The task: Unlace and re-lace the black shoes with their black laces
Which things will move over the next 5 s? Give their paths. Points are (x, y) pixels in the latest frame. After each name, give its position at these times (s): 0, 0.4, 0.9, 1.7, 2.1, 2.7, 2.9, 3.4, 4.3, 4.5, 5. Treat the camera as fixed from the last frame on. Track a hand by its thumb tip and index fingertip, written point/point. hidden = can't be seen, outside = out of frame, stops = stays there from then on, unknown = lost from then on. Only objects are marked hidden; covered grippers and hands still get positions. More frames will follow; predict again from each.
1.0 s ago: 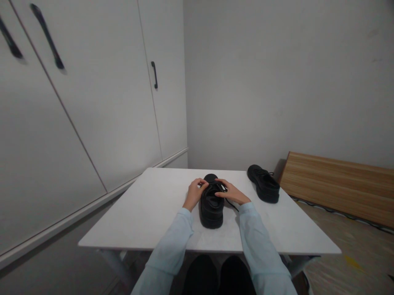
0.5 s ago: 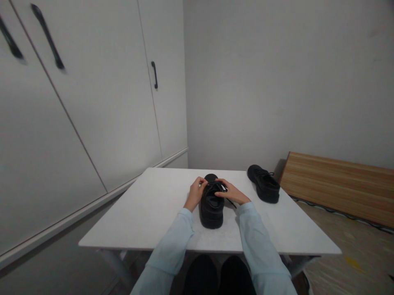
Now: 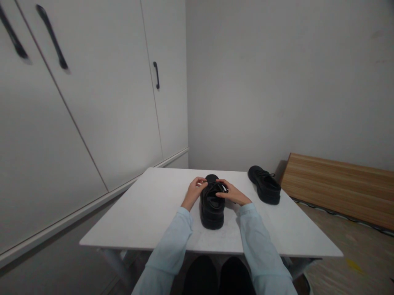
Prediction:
black shoelace: (211, 186) (211, 186) (209, 185) (210, 185) (210, 185) (204, 183) (204, 183) (209, 185) (217, 185) stops
left hand: (206, 183)/(206, 181) (207, 183)/(206, 184) (204, 180)/(202, 178) (203, 180)/(201, 179) (208, 185)/(205, 182) (193, 176)/(187, 178) (191, 176)/(185, 177) (199, 180)/(198, 183) (209, 183)/(208, 183) (213, 189)/(210, 179) (213, 188)/(210, 181)
right hand: (217, 195)/(215, 181) (217, 195)/(215, 181) (217, 195)/(215, 181) (216, 195)/(215, 181) (216, 195)/(215, 181) (216, 194)/(215, 181) (216, 194)/(215, 181) (219, 185)/(215, 181) (220, 183)/(221, 184) (221, 181)/(221, 183) (221, 180)/(223, 180)

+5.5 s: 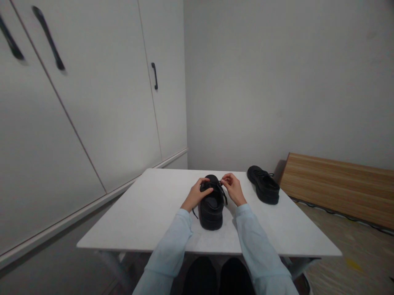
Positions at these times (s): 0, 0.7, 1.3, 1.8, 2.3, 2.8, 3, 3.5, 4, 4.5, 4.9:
right hand: (221, 180)/(224, 179) (221, 184)/(219, 183) (223, 182)/(224, 182) (226, 179)/(227, 181) (226, 177)/(228, 179) (222, 185)/(222, 186) (222, 184)/(223, 185) (232, 177)/(232, 179) (239, 174)/(239, 176) (233, 184)/(230, 179) (230, 182)/(225, 178)

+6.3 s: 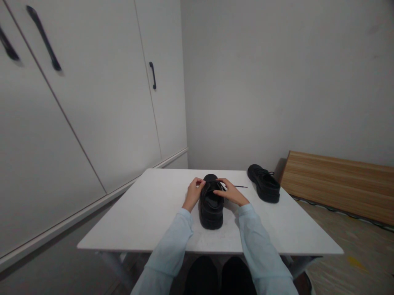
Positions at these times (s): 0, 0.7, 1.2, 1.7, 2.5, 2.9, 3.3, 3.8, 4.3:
black shoelace: (213, 184) (212, 184) (211, 184) (210, 184) (205, 181) (203, 181) (203, 179) (202, 178) (209, 180)
left hand: (204, 182)/(203, 184) (203, 179)/(202, 178) (205, 181)/(204, 183) (203, 179)/(202, 180) (196, 178)/(197, 179) (191, 174)/(193, 178) (191, 173)/(192, 178) (191, 174)/(191, 177) (206, 181)/(207, 179)
right hand: (214, 192)/(215, 180) (215, 191)/(216, 180) (215, 191)/(216, 180) (215, 192)/(216, 180) (215, 192)/(217, 180) (215, 192)/(217, 180) (215, 192)/(217, 180) (216, 191)/(217, 180) (216, 185)/(215, 172)

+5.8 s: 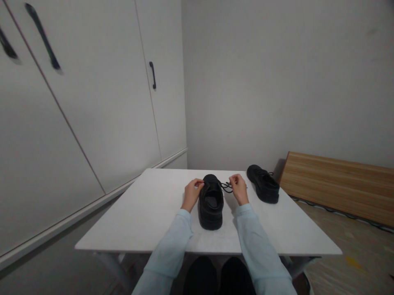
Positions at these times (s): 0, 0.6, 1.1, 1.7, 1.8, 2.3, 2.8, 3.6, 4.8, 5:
black shoelace: (224, 185) (223, 187) (217, 184) (215, 183) (215, 183) (202, 183) (200, 178) (200, 182) (194, 176) (190, 176)
left hand: (203, 184)/(204, 183) (203, 183)/(204, 183) (200, 180)/(201, 181) (202, 181)/(203, 182) (203, 183)/(204, 184) (200, 184)/(201, 184) (194, 177)/(192, 179) (202, 182)/(199, 182) (182, 177)/(183, 174) (177, 176)/(176, 175)
right hand: (230, 178)/(231, 180) (220, 180)/(221, 174) (212, 189)/(215, 176) (211, 189)/(215, 176) (211, 190)/(215, 178) (212, 190)/(216, 183) (212, 190)/(217, 181) (212, 189)/(217, 179) (213, 189)/(218, 182) (213, 189)/(218, 182)

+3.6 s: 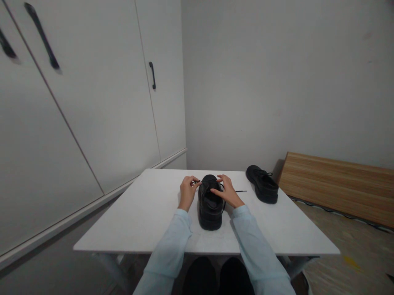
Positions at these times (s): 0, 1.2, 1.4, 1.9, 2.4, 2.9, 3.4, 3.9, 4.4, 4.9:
black shoelace: (199, 183) (193, 177) (189, 177) (182, 181) (194, 184) (196, 188) (190, 180) (193, 188) (175, 168) (164, 179)
left hand: (201, 183)/(199, 183) (181, 177)/(182, 175) (176, 177)/(175, 175) (166, 180)/(164, 179) (193, 179)/(194, 177) (194, 189)/(199, 187) (190, 182)/(192, 178) (196, 190)/(197, 189) (175, 169)/(177, 168) (176, 183)/(169, 179)

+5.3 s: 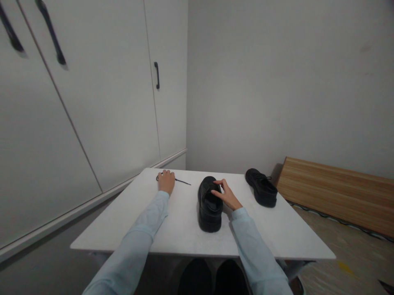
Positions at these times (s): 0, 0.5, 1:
left hand: (172, 177)/(173, 176) (214, 180)/(213, 179) (216, 200)/(216, 200)

